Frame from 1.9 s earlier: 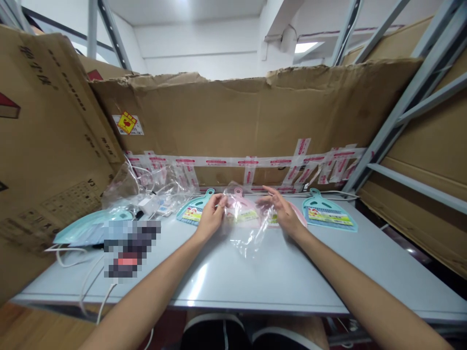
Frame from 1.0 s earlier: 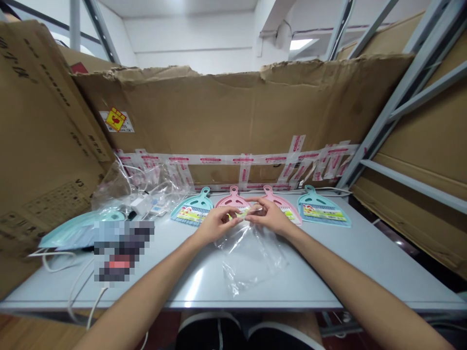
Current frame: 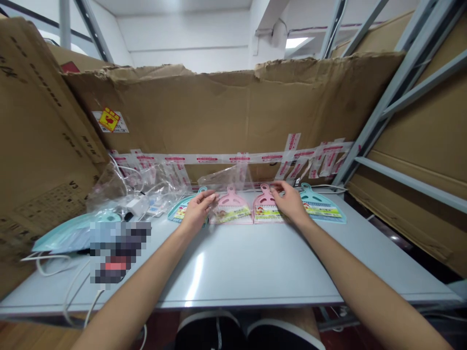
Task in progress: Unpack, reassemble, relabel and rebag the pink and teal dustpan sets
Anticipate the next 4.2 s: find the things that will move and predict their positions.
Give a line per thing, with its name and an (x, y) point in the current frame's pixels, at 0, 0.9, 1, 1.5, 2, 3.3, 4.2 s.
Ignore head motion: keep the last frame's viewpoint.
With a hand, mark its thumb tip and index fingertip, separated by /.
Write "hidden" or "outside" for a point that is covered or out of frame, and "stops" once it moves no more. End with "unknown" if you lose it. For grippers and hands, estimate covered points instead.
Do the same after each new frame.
pink dustpan and brush set: (270, 207) (277, 206) (280, 204) (282, 228) (276, 244) (249, 209) (243, 202)
clear plastic bag: (226, 192) (221, 194) (222, 197) (231, 209) (235, 229) (232, 212) (231, 203)
left hand: (217, 195)/(214, 193) (208, 193)/(201, 187) (209, 193)/(201, 187) (219, 199)/(213, 189) (235, 216)/(232, 197) (221, 198)/(224, 198) (205, 186)/(224, 193)
right hand: (271, 188)/(271, 186) (284, 191)/(283, 192) (287, 189)/(284, 190) (273, 203)/(273, 205) (263, 217)/(267, 216) (262, 200)/(261, 201) (259, 195)/(260, 197)

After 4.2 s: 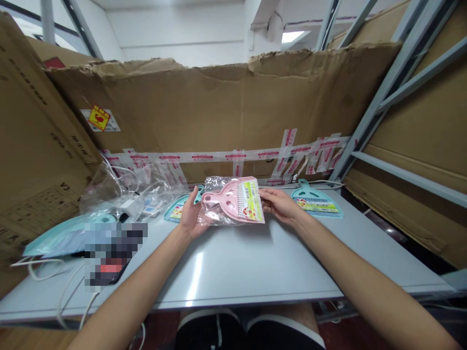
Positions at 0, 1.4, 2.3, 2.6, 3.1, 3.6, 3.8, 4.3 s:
pink dustpan and brush set: (239, 200) (235, 200) (236, 197) (233, 194) (234, 194) (255, 253) (255, 257) (272, 206)
clear plastic bag: (228, 201) (231, 203) (242, 198) (239, 196) (239, 196) (265, 265) (266, 267) (283, 216)
left hand: (201, 185)/(221, 192) (205, 195)/(221, 193) (207, 199)/(221, 189) (203, 199)/(216, 187) (205, 199)/(216, 187) (223, 220)/(246, 215) (226, 224)/(247, 218) (215, 193)/(235, 195)
right hand: (256, 193)/(257, 195) (259, 188)/(255, 186) (264, 184)/(265, 193) (263, 184)/(261, 199) (263, 187)/(267, 196) (260, 189)/(255, 204) (253, 217)/(243, 213) (273, 192)/(274, 186)

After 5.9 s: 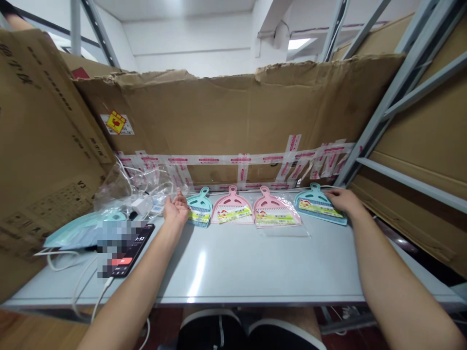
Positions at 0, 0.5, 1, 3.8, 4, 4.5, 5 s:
teal dustpan and brush set: hidden (317, 205) hidden (309, 199) (299, 207) (277, 257) (271, 272)
clear plastic bag: hidden hidden (155, 190) (226, 202) (228, 241) (219, 284) (222, 295)
left hand: (171, 194)/(180, 189) (174, 192)/(185, 188) (179, 184)/(182, 183) (212, 191)/(208, 188) (221, 206)/(219, 197) (240, 234)/(243, 232) (246, 225)/(252, 226)

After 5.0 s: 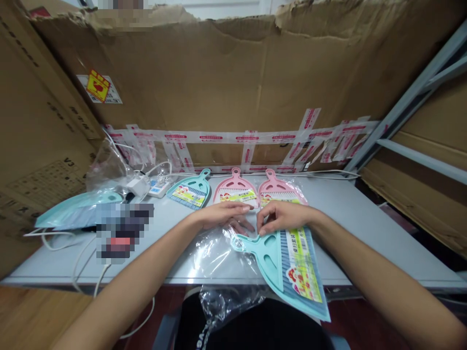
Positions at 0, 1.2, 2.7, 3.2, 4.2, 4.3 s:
teal dustpan and brush set: (287, 264) (310, 268) (258, 192) (258, 210) (254, 181) (252, 183)
clear plastic bag: (225, 277) (236, 277) (230, 227) (230, 239) (235, 191) (236, 193)
left hand: (251, 209)/(255, 210) (248, 222)/(255, 210) (234, 195)/(233, 185) (238, 193)/(239, 192) (219, 175)/(224, 178) (224, 180)/(227, 178)
right hand: (262, 237)/(259, 236) (276, 245)/(270, 242) (273, 188)/(268, 174) (270, 197)/(260, 187) (271, 180)/(271, 171) (268, 182)/(268, 173)

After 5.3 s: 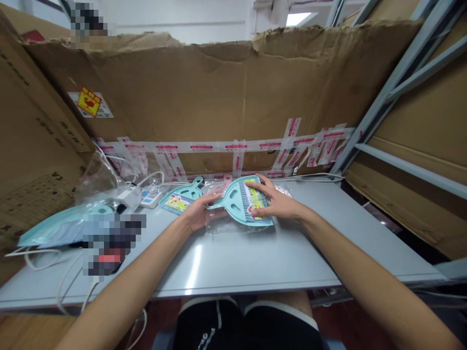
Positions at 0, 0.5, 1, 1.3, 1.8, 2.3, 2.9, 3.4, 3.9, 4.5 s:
teal dustpan and brush set: (246, 201) (243, 193) (249, 193) (255, 189) (257, 195) (263, 210) (248, 192) stops
clear plastic bag: (229, 207) (229, 202) (237, 198) (249, 198) (257, 199) (263, 213) (251, 196) (252, 195) (260, 193) (260, 194)
left hand: (223, 196)/(227, 186) (217, 191)/(220, 187) (217, 190)/(220, 188) (220, 192)/(226, 189) (226, 196)/(230, 189) (233, 201)/(236, 193) (224, 191)/(225, 186) stops
right hand: (251, 216)/(245, 185) (260, 183)/(255, 183) (258, 190)/(255, 190) (264, 180)/(264, 181) (267, 176)/(268, 170) (259, 193)/(258, 179) (263, 199)/(254, 179) (264, 199)/(256, 170) (268, 180)/(268, 170) (277, 170)/(277, 170)

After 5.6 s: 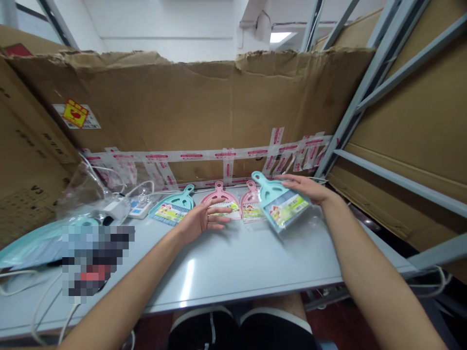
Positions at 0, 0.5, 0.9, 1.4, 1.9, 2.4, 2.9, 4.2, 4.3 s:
pink dustpan and brush set: (252, 201) (252, 201) (252, 201) (260, 205) (273, 204) (281, 202) (288, 201) stops
teal dustpan and brush set: (281, 203) (303, 200) (300, 200) (311, 199) stops
clear plastic bag: (255, 209) (255, 209) (255, 209) (263, 212) (276, 210) (283, 208) (292, 205) stops
clear plastic bag: (290, 211) (310, 206) (306, 206) (318, 205) stops
left hand: (214, 200)/(226, 200) (212, 200)/(223, 200) (211, 197)/(222, 199) (211, 197)/(222, 200) (210, 196)/(221, 200) (207, 194)/(217, 198) (191, 200)/(190, 195) (145, 186)/(155, 182) (144, 185)/(154, 182)
right hand: (279, 186)/(274, 181) (305, 186)/(305, 188) (305, 179)/(311, 180) (241, 202)/(240, 202) (254, 195)/(255, 199) (262, 191)/(261, 193) (242, 210)/(235, 206) (246, 204)/(245, 207) (246, 204)/(245, 206)

